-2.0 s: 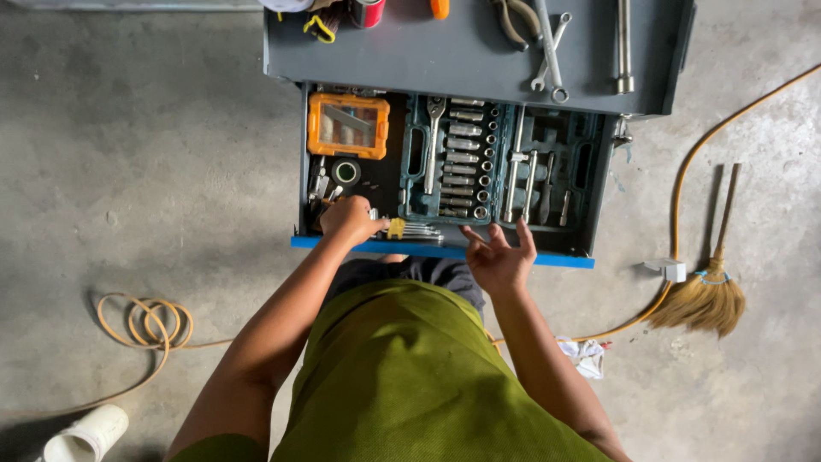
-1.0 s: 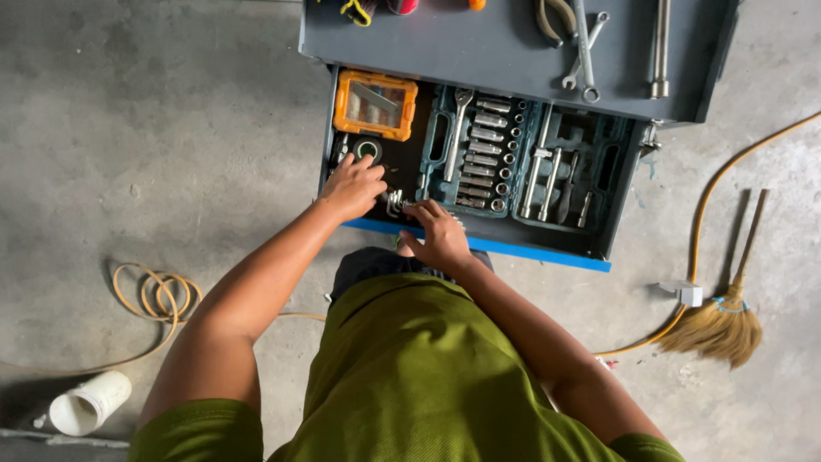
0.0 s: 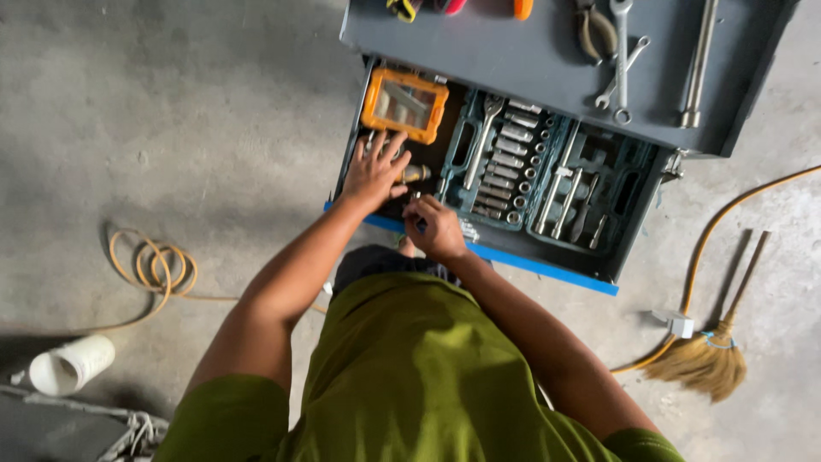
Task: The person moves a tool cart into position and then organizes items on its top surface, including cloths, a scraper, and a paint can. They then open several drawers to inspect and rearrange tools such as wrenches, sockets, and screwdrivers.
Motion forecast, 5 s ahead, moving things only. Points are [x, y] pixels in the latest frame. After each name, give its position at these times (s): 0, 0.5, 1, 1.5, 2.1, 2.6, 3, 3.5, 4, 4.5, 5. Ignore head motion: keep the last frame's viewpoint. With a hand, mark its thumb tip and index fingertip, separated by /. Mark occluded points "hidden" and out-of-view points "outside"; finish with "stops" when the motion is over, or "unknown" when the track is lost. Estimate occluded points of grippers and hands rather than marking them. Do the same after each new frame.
blue-fronted drawer with socket set: [498, 173] [498, 173] [498, 173] [498, 173] [498, 173] [498, 173] [497, 177] [505, 164] [504, 160] [506, 157] [509, 172]
hex key set in yellow holder: [436, 219] [434, 226] [459, 229] [457, 223] [478, 219] stops
left hand: [403, 191]/[405, 155] [401, 191]/[388, 172] [387, 161]/[377, 156] [429, 203]/[415, 205] [418, 222]/[406, 226] [409, 220]/[395, 217] [407, 218]/[392, 211] [412, 188]/[396, 184] [360, 168]/[351, 162] [380, 148]/[365, 136] [389, 176]/[368, 150]
right hand: [410, 221]/[407, 214] [432, 225]/[432, 216] [444, 218]/[453, 207] [448, 242]/[447, 228] [480, 258]/[492, 254] [473, 257]/[490, 254] [472, 260]/[488, 254] [481, 235]/[499, 229] [484, 220]/[505, 208] [487, 210]/[508, 202] [484, 236]/[506, 228]

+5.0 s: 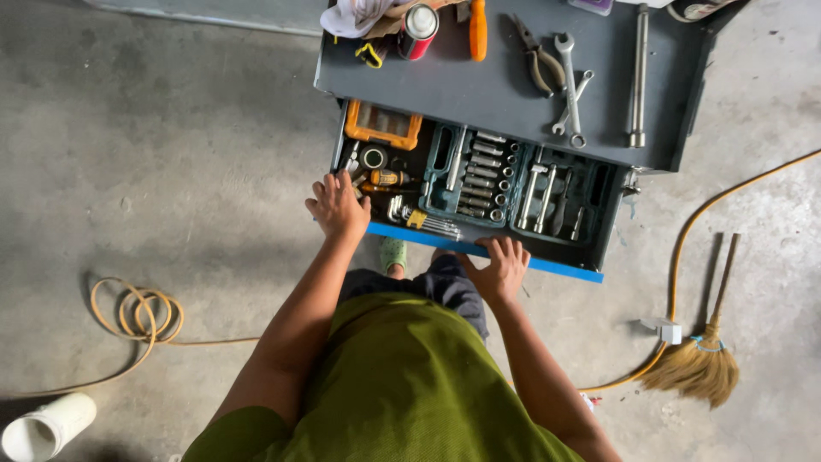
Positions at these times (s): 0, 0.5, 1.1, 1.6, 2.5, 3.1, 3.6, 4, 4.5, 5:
blue-fronted drawer with socket set: [475, 190] [474, 191] [472, 197] [467, 195] [470, 200] [463, 197] [466, 175] stops
stubby orange and black screwdriver: [387, 177] [396, 188] [422, 162] stops
stubby orange and black screwdriver: [355, 190] hidden hidden [405, 180] stops
left hand: [366, 201]/[344, 178] [392, 208]/[393, 178] [411, 193]/[413, 182] [363, 203]/[363, 185] [378, 208]/[375, 194] [369, 234]/[355, 215] [389, 214]/[379, 194] [389, 230]/[378, 213] [382, 238]/[369, 224] [416, 224]/[413, 194]
right hand: [459, 253]/[479, 243] [459, 256]/[479, 246] [459, 268]/[477, 258] [465, 270]/[477, 257] [523, 279]/[541, 257] [519, 277]/[533, 249] [527, 238]/[554, 219] [525, 236]/[536, 228] [511, 245]/[512, 244] [635, 122]/[655, 111]

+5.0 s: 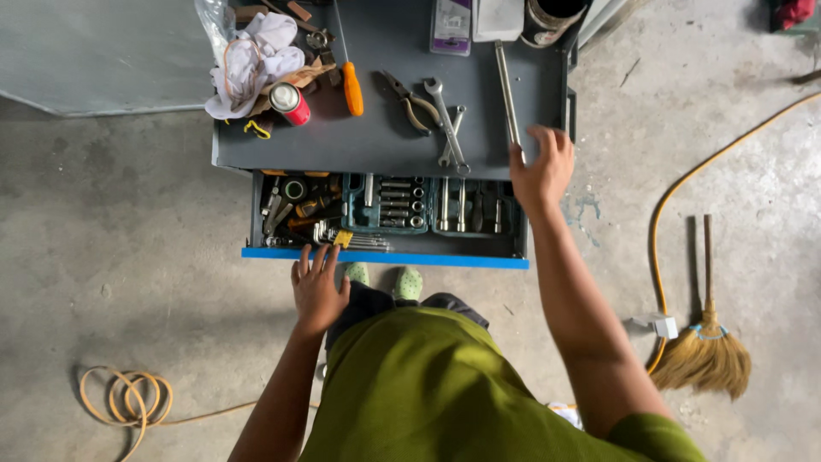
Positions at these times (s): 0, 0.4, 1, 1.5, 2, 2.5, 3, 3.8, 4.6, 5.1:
blue-fronted drawer with socket set: [387, 218] [384, 229] [385, 240] [388, 238] [387, 239] [387, 235] [385, 208] [386, 183] stops
long steel socket extension bar: [508, 103] [519, 141] [487, 258] [424, 288] [445, 283] [445, 283] [445, 283] hidden hidden hidden
keys with black clip: [535, 202] [535, 202] [535, 202] [535, 202] [535, 202] [535, 202] [535, 202] [541, 205] [504, 218] [502, 213]
left hand: [344, 275]/[335, 247] [341, 294]/[331, 271] [359, 311]/[348, 289] [351, 310]/[342, 294] [343, 313]/[321, 304] [251, 278]/[252, 278] [276, 226]/[275, 225] [269, 179]/[324, 184] [312, 132]/[319, 159] [309, 131]/[323, 153]
right hand: [516, 148]/[528, 136] [536, 159]/[531, 151] [490, 276]/[493, 266] [463, 297]/[463, 285] [526, 299]/[522, 297] [531, 286]/[522, 291] [527, 206]/[550, 192] [540, 209]/[546, 208] [541, 175]/[522, 185] [557, 186]/[520, 184]

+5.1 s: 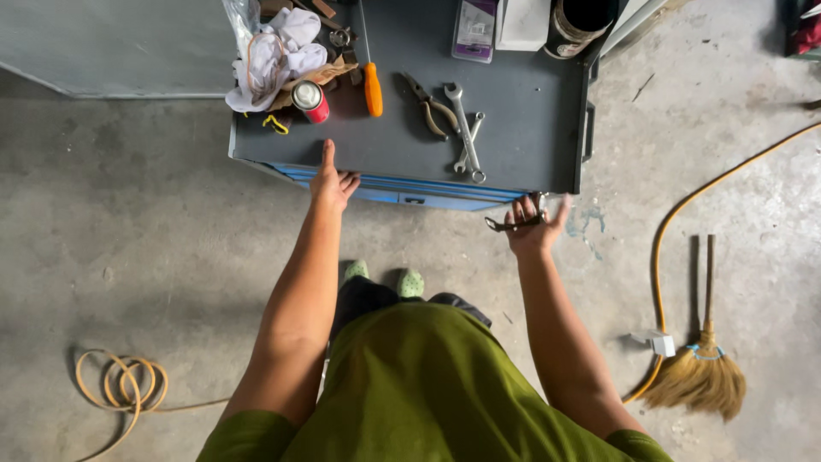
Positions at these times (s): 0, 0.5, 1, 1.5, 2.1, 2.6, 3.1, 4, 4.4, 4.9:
blue-fronted drawer with pliers and screwdrivers: [404, 190] [395, 191] [402, 208] [399, 237] [399, 240] [398, 240] [398, 240] [405, 243] stops
keys with black clip: [516, 221] [534, 217] stops
left hand: [327, 128]/[338, 150] [301, 214]/[317, 218] [275, 287]/[294, 290] [293, 267]/[302, 273] [302, 273]/[308, 277] [303, 273]/[311, 275] [286, 272]/[282, 275] [330, 222]/[319, 185] [332, 239]/[320, 201] [330, 278]/[325, 260]
right hand: [570, 196]/[532, 193] [511, 203]/[463, 179] [506, 240]/[456, 226] [533, 297]/[515, 302] [509, 296]/[517, 299] [451, 260]/[465, 238] [454, 223]/[477, 192] [389, 210]/[398, 185] [405, 265]/[405, 246] [376, 150]/[383, 139]

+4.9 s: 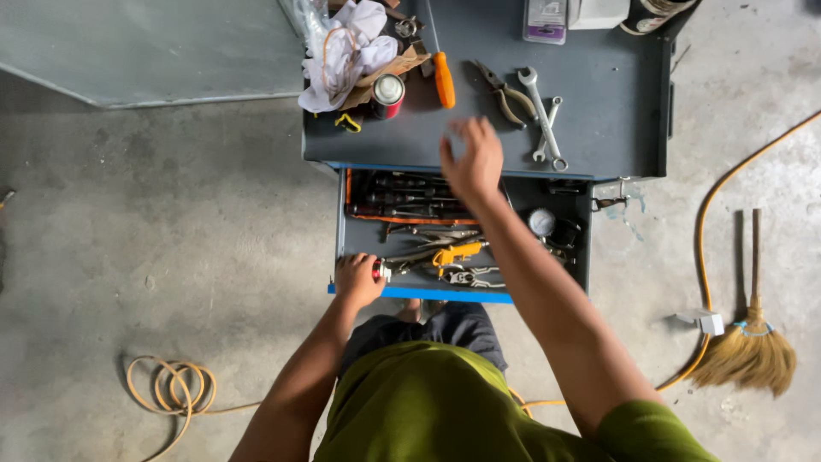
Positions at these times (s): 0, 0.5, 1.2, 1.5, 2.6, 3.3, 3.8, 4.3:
long orange-handled screwdriver: [441, 69] [505, 94] [438, 203] [460, 182] [469, 182] [504, 186] [476, 179] hidden
left hand: [382, 276]/[375, 257] [380, 277]/[372, 257] [385, 244]/[376, 231] [356, 277]/[348, 269] [357, 279]/[351, 271] [352, 284]/[346, 276] [353, 282]/[348, 274] [365, 288]/[360, 271]
right hand: [443, 142]/[451, 131] [516, 118]/[526, 103] [452, 202]/[451, 197] [475, 173]/[475, 174] [484, 172]/[482, 173] [521, 182]/[541, 186] [464, 166]/[474, 163] [479, 231]/[483, 225]

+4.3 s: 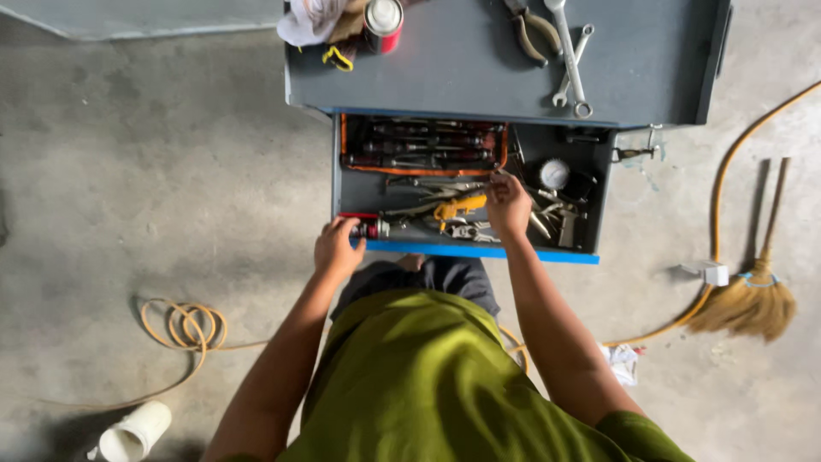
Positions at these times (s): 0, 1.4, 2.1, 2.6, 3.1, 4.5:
red and black spray can: [364, 227] [358, 137] [374, 65] stops
yellow air blow gun: [459, 207] [469, 203] [466, 207] [358, 206] [375, 188] [372, 180]
left hand: [363, 239]/[357, 222] [368, 144]/[346, 117] [395, 160]/[376, 140] [357, 189]/[346, 179] [379, 184]/[369, 161] [410, 185]/[410, 179]
right hand: [485, 180]/[490, 174] [473, 220]/[485, 194] [469, 215]/[474, 200] [414, 228]/[413, 213] [458, 209]/[456, 195] [475, 203]/[486, 184]

